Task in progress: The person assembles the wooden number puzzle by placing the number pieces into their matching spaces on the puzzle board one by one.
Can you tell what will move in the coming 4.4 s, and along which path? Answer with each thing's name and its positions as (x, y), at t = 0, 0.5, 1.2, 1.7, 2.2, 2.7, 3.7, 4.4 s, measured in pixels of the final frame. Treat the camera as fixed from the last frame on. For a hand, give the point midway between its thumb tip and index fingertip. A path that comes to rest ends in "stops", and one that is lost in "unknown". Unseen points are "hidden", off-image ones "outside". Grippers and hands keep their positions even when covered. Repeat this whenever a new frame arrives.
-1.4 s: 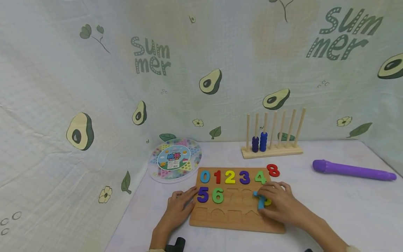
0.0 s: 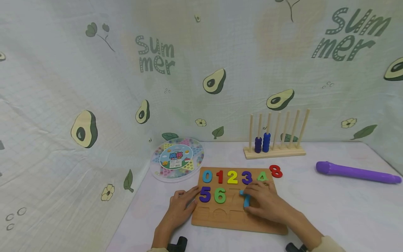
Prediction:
blue number 7 piece: (246, 198) (240, 195) (235, 194) stops
right hand: (245, 204) (240, 201) (234, 199) (235, 199) (250, 192) (266, 187) (279, 175) (279, 174)

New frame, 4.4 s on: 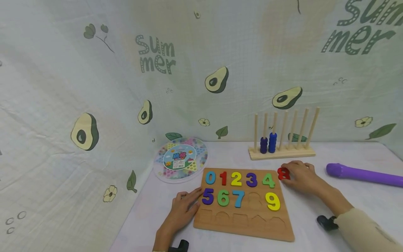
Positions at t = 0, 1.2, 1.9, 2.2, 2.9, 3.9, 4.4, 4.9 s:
red number 8 piece: (284, 174) (286, 186) (277, 195) (273, 196) (263, 199) (255, 201) stops
right hand: (285, 177) (287, 191) (277, 198) (274, 200) (263, 203) (255, 205) stops

